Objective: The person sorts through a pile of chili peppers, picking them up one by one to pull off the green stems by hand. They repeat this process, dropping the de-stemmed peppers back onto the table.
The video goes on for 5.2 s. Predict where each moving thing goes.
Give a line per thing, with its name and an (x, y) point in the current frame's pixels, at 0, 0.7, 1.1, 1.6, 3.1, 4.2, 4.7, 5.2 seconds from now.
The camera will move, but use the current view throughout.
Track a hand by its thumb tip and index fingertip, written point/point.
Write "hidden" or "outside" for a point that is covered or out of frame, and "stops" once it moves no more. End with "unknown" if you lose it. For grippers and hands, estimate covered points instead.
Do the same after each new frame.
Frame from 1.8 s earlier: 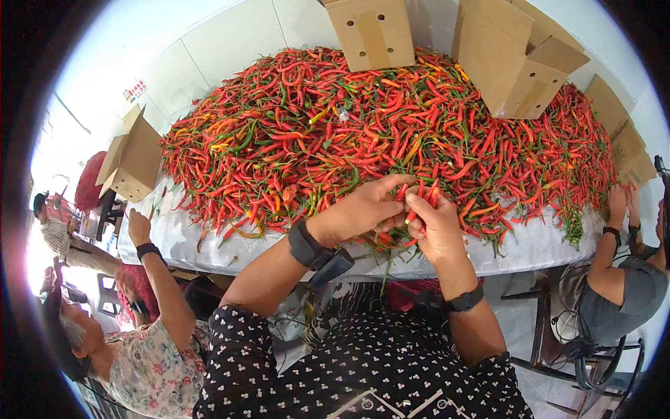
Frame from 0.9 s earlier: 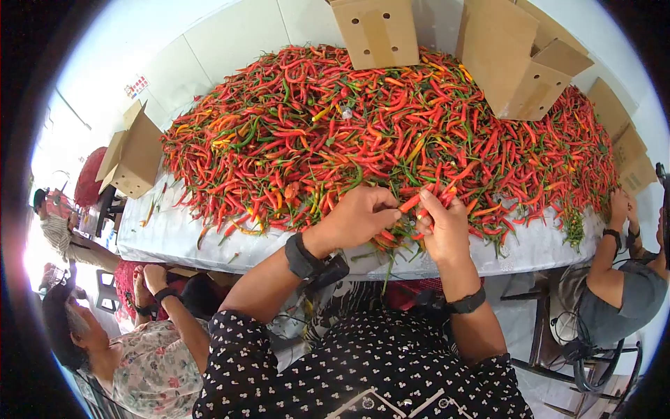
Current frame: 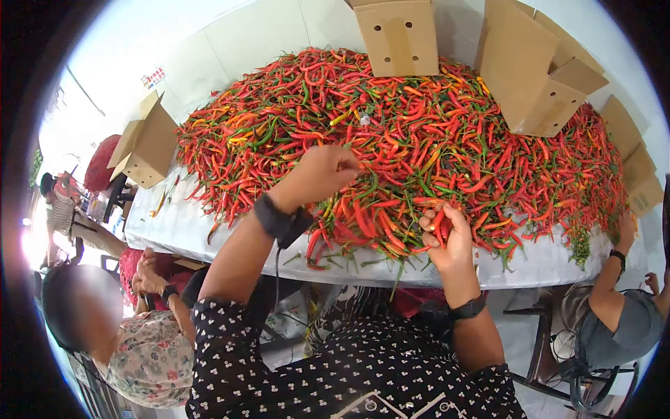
bunch of red chili peppers: (441, 225) (435, 227) (436, 228) (436, 221) (434, 224) (447, 231) (457, 237) (457, 234)
left hand: (354, 174)/(353, 168) (408, 216)/(413, 206) (407, 222)/(412, 216) (403, 201)/(399, 195) (410, 211)/(410, 209) (334, 253)/(336, 245) (372, 205)/(378, 197) (404, 181)/(407, 170)
right hand: (449, 207)/(441, 208) (435, 208)/(432, 203) (430, 212)/(430, 210) (429, 208)/(430, 208) (425, 216)/(425, 210) (455, 205)/(448, 210) (468, 208)/(458, 215) (474, 209)/(464, 221)

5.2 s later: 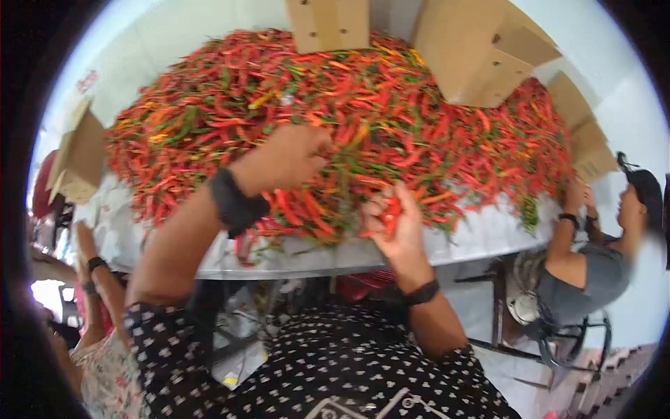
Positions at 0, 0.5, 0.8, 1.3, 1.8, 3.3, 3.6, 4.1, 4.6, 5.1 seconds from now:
bunch of red chili peppers: (392, 213) (372, 223) (365, 222) (366, 224) (374, 221) (376, 218) (376, 216) (376, 219) (377, 216) (375, 208)
curved red chili pepper: hidden hidden hidden hidden hidden (372, 248) (367, 249) (369, 250) (371, 245) (379, 262)
red chili pepper: hidden hidden hidden hidden hidden (308, 155) (337, 165) (380, 181) hidden hidden
left hand: (327, 161)/(331, 148) (353, 177)/(353, 181) (345, 185)/(337, 186) (300, 164)/(290, 162) (269, 264)/(276, 254) (305, 141)/(317, 143) (327, 158)/(334, 154) (372, 185)/(373, 179) (359, 259)/(345, 248) (369, 198)/(366, 186)
right hand: (409, 184)/(399, 198) (371, 190)/(359, 190) (354, 196)/(350, 197) (355, 198)/(349, 193) (370, 196)/(363, 191) (380, 192)/(371, 182) (380, 189)/(373, 181) (381, 183)/(377, 182) (384, 182)/(382, 186) (377, 181)/(372, 183)

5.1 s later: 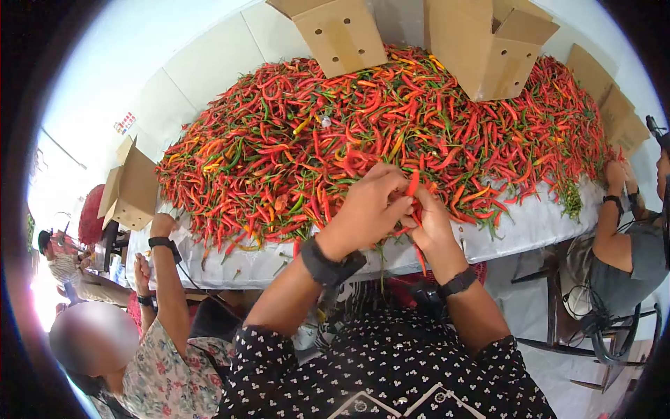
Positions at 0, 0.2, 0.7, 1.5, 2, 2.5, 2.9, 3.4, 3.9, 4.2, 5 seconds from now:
bunch of red chili peppers: (417, 209) (419, 209) (415, 210) (433, 217) (417, 221) (416, 230) (449, 235) (463, 245) (429, 247) (527, 123) hidden
curved red chili pepper: (420, 257) (415, 260) (415, 260) (415, 260) (415, 260) (415, 260) (415, 260) (423, 245) (420, 226) hidden hidden
left hand: (407, 200)/(403, 189) (403, 187)/(401, 181) (393, 199)/(393, 194) (388, 214)/(390, 221) (391, 216)/(395, 206) (389, 224)/(391, 223) (389, 243)/(392, 241) (406, 248)/(412, 239) (404, 228)/(403, 236) (399, 244)/(400, 245) (417, 263)/(414, 262)
right hand: (416, 184)/(411, 187) (422, 182)/(414, 187) (417, 184)/(411, 189) (434, 194)/(424, 199) (416, 198)/(408, 203) (412, 206)/(409, 219) (445, 220)/(440, 232) (457, 230)/(457, 234) (419, 231)/(411, 225) (522, 100)/(516, 104) (512, 167)/(506, 176)

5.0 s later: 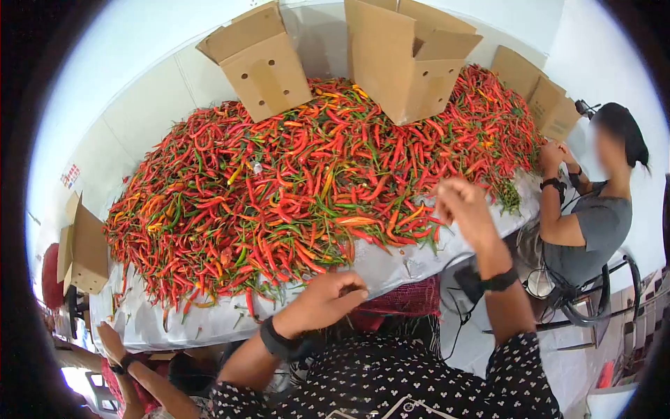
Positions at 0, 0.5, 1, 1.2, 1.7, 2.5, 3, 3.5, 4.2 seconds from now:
small bunch of red chili peppers: hidden hidden hidden hidden (405, 197) (414, 216) (458, 215) (462, 220) (472, 223)
left hand: (364, 295)/(361, 294) (395, 180)/(395, 167) (390, 173)/(394, 169) (401, 188)/(400, 185) (393, 202)/(395, 197) (400, 223)/(399, 225) (323, 199)/(320, 196) (383, 205)/(383, 201) (390, 212)/(392, 207)
right hand: (441, 187)/(436, 196) (430, 219)/(426, 220) (432, 218)/(427, 220) (434, 218)/(430, 219) (439, 213)/(432, 215) (419, 214)/(413, 217) (464, 212)/(458, 209) (472, 213)/(464, 213) (482, 213)/(475, 215)

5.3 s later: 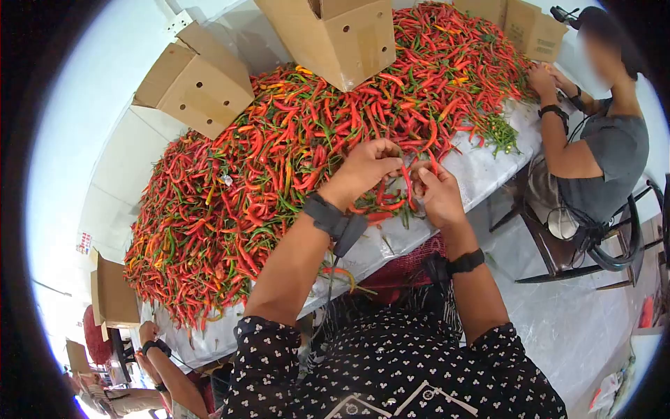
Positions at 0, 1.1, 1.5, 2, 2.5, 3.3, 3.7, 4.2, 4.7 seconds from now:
small bunch of red chili peppers: (431, 170) (428, 183) (451, 175) (449, 174) (439, 171) (422, 183) (441, 186) (446, 180) (436, 180)
slender red chili pepper: (407, 182) (424, 194) hidden hidden hidden hidden hidden hidden hidden
left hand: (400, 161)/(400, 158) (412, 157)/(410, 172) (406, 164)/(407, 160) (412, 172)/(407, 168) (421, 177)/(419, 173) (412, 168)/(410, 178) (448, 160)/(461, 145) (406, 180)/(398, 172) (388, 138)/(383, 151)
right hand: (422, 170)/(416, 167) (422, 180)/(416, 172) (462, 164)/(452, 162) (451, 160)/(451, 170) (432, 165)/(429, 166) (411, 183)/(406, 183) (443, 164)/(431, 160) (450, 163)/(447, 165) (426, 170)/(426, 168)

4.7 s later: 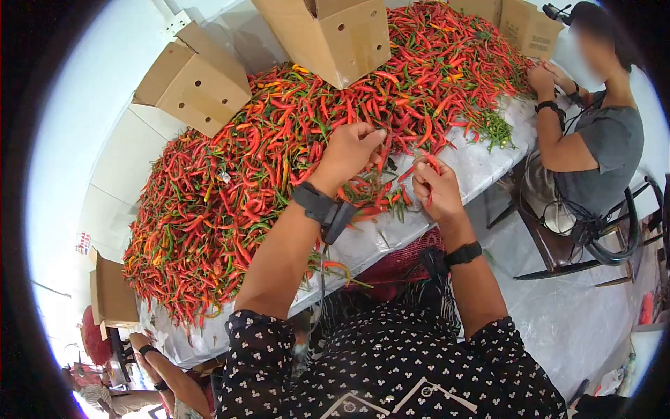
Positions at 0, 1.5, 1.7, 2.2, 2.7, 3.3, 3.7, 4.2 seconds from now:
left hand: (382, 133)/(377, 146) (406, 159)/(405, 153) (406, 159)/(403, 154) (450, 132)/(459, 112) (388, 137)/(391, 133) (413, 174)/(421, 172) (411, 173)/(417, 162) (407, 160)/(407, 152)
right hand: (420, 164)/(420, 162) (412, 167)/(408, 164) (412, 165)/(407, 165) (421, 162)/(419, 163) (421, 158)/(422, 157) (428, 157)/(422, 159) (429, 159)/(424, 159) (424, 166)/(416, 161)

